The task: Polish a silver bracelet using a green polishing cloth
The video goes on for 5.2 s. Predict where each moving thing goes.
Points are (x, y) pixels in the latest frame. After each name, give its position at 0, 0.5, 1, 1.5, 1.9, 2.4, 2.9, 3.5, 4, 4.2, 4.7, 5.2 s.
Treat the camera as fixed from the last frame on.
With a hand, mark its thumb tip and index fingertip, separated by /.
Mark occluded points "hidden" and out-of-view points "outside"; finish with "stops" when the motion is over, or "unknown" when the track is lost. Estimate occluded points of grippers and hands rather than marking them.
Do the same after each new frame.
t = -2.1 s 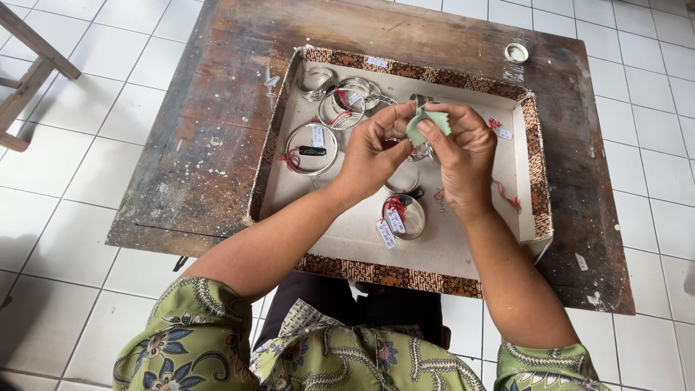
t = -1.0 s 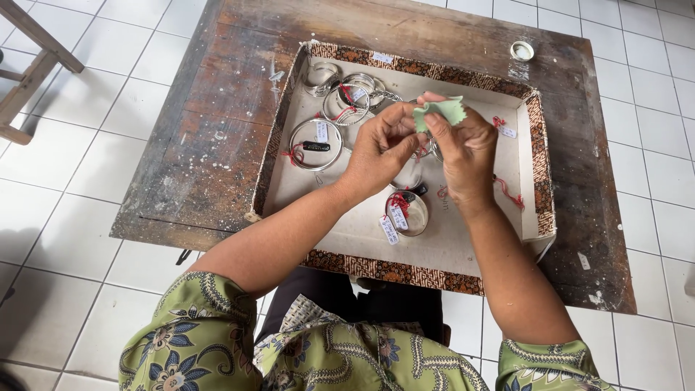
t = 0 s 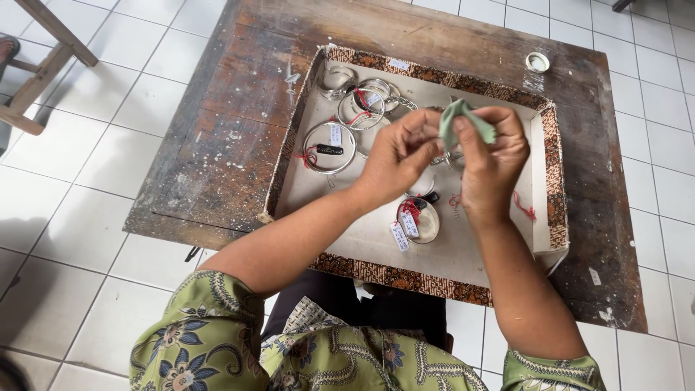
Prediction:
green polishing cloth: (463, 119) (467, 120) (497, 110) (477, 132) (466, 122) (481, 115) (476, 114) (474, 135) (493, 105) (453, 120) (432, 147) (416, 145)
silver double-band cuff bracelet: (445, 122) (444, 126) (446, 117) (452, 136) (463, 134) (439, 109) (447, 140) (452, 134) (435, 99) (444, 100) (427, 113) (423, 110)
left hand: (449, 143)/(456, 124) (445, 144)/(452, 133) (439, 134)/(445, 122) (448, 141)/(453, 136) (452, 153)/(455, 146) (432, 116)/(438, 113) (445, 134)/(446, 140) (454, 153)/(454, 151) (437, 124)/(437, 121) (441, 132)/(440, 130) (432, 121)/(434, 89) (433, 122)/(434, 80)
right hand: (460, 118)/(473, 114) (463, 116)/(478, 115) (499, 100)/(510, 95) (473, 122)/(462, 112) (461, 114)/(456, 106) (476, 116)/(491, 95) (457, 121)/(453, 111) (452, 118)/(447, 108) (495, 105)/(480, 91) (446, 121)/(440, 102) (412, 145)/(421, 152) (433, 136)/(427, 142)

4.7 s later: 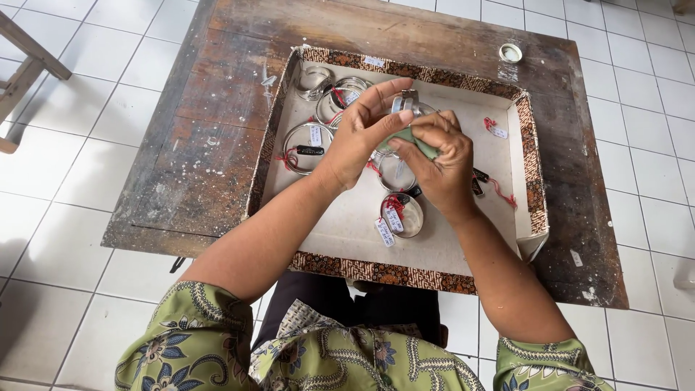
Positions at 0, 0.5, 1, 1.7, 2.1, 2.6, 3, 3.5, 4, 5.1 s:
green polishing cloth: (410, 141) (395, 140) (409, 142) (427, 115) (412, 133) (409, 123) (432, 121) (422, 115) (408, 137) (413, 126)
silver double-band cuff bracelet: (404, 108) (399, 104) (404, 107) (427, 123) (430, 127) (424, 130) stops
left hand: (409, 115)/(409, 83) (409, 116)/(408, 74) (418, 127)/(412, 73) (441, 161)/(437, 82) (436, 164)/(445, 95) (437, 160)/(432, 91) (432, 138)/(430, 119) (432, 163)/(428, 108) (431, 171)/(442, 110) (427, 161)/(421, 109)
right hand: (391, 140)/(401, 146) (411, 129)/(405, 136) (402, 144)/(396, 147) (431, 119)/(439, 110) (406, 142)/(416, 132) (411, 124)/(426, 125) (435, 117)/(443, 121) (433, 118)/(439, 118) (408, 142)/(418, 135) (420, 123)/(434, 121)

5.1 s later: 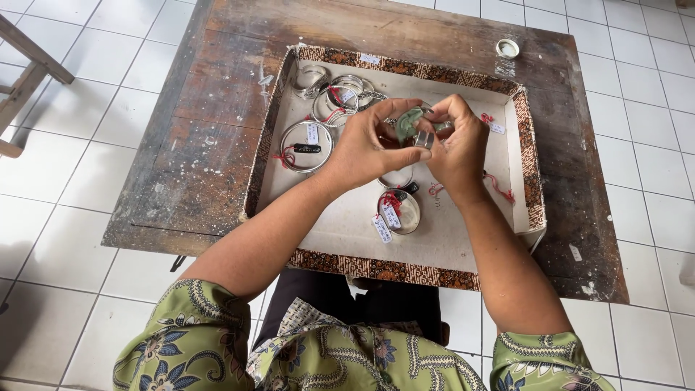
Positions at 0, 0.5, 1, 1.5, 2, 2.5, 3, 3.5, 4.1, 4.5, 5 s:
green polishing cloth: (408, 123) (431, 127) (410, 108) (398, 128) (394, 141) (426, 105) (396, 125) (376, 132) (431, 109) (427, 105) (415, 116)
silver double-band cuff bracelet: (424, 129) (413, 126) (410, 123) (418, 127) (424, 133) (413, 107) (416, 111) (410, 115) (412, 102) (414, 105) (423, 128)
left hand: (423, 158)/(416, 106) (422, 131)/(420, 124) (419, 128)/(419, 121) (427, 165)/(427, 91) (414, 165)/(441, 110) (414, 141)/(425, 86) (415, 149)/(425, 87) (418, 151)/(413, 76) (385, 101)/(397, 91) (391, 101)/(400, 92) (401, 118)/(407, 109)
right hand: (416, 120)/(429, 118) (423, 116)/(416, 105) (423, 112)/(422, 103) (403, 127)/(412, 99) (395, 136)/(405, 117) (444, 105)/(450, 89) (424, 125)/(402, 114) (400, 145)/(392, 144) (436, 117)/(439, 113) (435, 109)/(437, 103) (405, 114)/(417, 96)

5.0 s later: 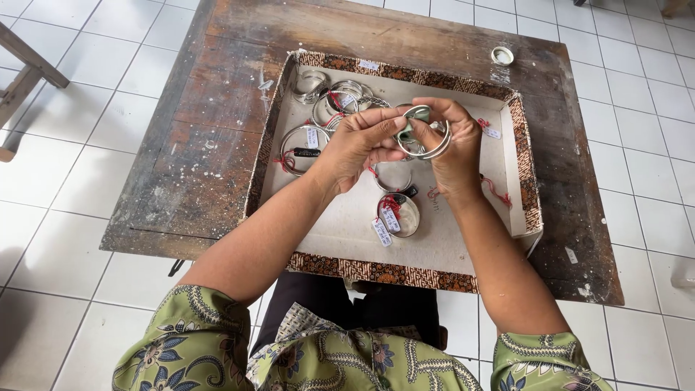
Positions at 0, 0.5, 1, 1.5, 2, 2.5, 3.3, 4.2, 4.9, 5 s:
green polishing cloth: (416, 121) (412, 125) (429, 106) (408, 124) (411, 113) (423, 109) (384, 127) (421, 126) (427, 129) (428, 132)
silver double-band cuff bracelet: (424, 133) (411, 137) (406, 130) (411, 128) (411, 137) (417, 133) (407, 108) (416, 111) stops
left hand: (402, 123)/(408, 114) (403, 107)/(416, 122) (402, 107)/(412, 120) (419, 140)/(411, 113) (416, 136)/(413, 134) (426, 160)/(412, 96) (417, 150)/(412, 74) (417, 150)/(408, 84) (416, 151)/(408, 93) (418, 150)/(408, 86)
right hand: (406, 119)/(418, 102) (414, 113)/(417, 115) (439, 100)/(431, 108) (415, 125)/(427, 102) (421, 113)/(423, 125) (431, 105)/(425, 109) (410, 141)/(384, 128) (423, 136)/(421, 133) (425, 134)/(423, 109) (427, 134)/(428, 116)

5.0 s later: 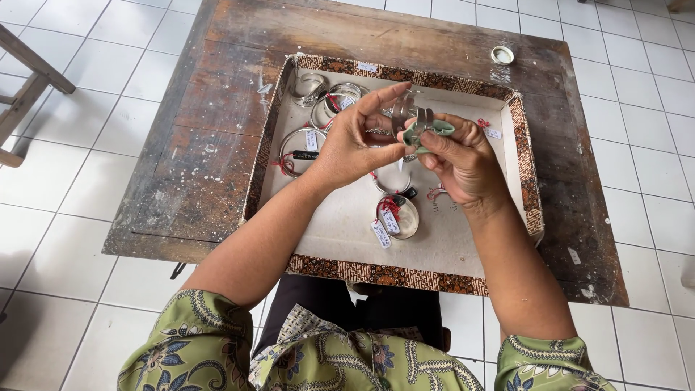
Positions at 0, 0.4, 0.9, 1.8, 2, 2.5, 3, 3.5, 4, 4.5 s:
green polishing cloth: (425, 133) (418, 129) (413, 137) (413, 135) (411, 135) (399, 138) (412, 122) (426, 106) (405, 137) (406, 134)
silver double-band cuff bracelet: (412, 115) (401, 112) (402, 115) (401, 114) (398, 113) (395, 112) (389, 111) (392, 112) (399, 111) (408, 111)
left hand: (415, 151)/(404, 87) (407, 143)/(399, 78) (407, 145)/(411, 82) (404, 140)/(407, 86) (404, 143)/(405, 85) (381, 101)/(394, 81) (383, 98)/(388, 83) (392, 106)/(391, 86) (400, 117)/(394, 90) (413, 128)/(406, 83)
right hand: (424, 135)/(424, 117) (427, 123)/(419, 117) (422, 139)/(411, 118) (418, 122)/(416, 123) (415, 122)/(411, 124) (392, 143)/(398, 139) (426, 116)/(419, 112) (442, 107)/(444, 104) (405, 122)/(408, 107) (422, 119)/(413, 123)

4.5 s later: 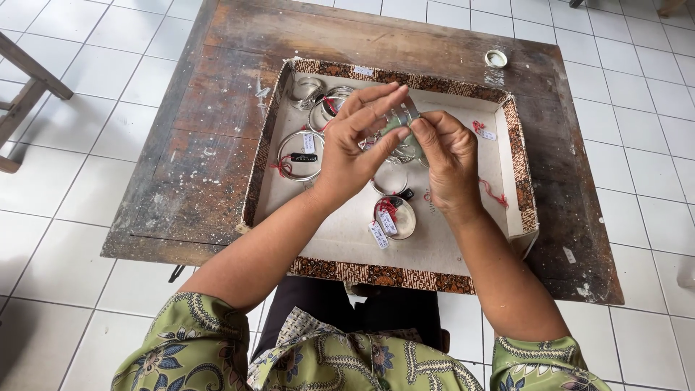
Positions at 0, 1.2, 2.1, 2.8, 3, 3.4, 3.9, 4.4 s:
green polishing cloth: (402, 136) (397, 144) (429, 117) (411, 136) (403, 132) (419, 124) (424, 109) (425, 123)
silver double-band cuff bracelet: (403, 113) (389, 109) (386, 114) (400, 130) (397, 126) (404, 121) (412, 113) (411, 116)
left hand: (408, 129)/(401, 86) (397, 119)/(394, 83) (400, 129)/(385, 80) (411, 160)/(399, 116) (411, 154)/(395, 108) (421, 144)/(402, 100) (429, 135)/(412, 94) (422, 139)/(407, 99)
right hand: (417, 121)/(409, 125) (400, 127)/(394, 132) (438, 107)/(437, 106) (402, 125)/(411, 120) (399, 135)/(408, 123) (419, 115)/(427, 111) (425, 110)/(432, 105) (424, 113)/(424, 121)

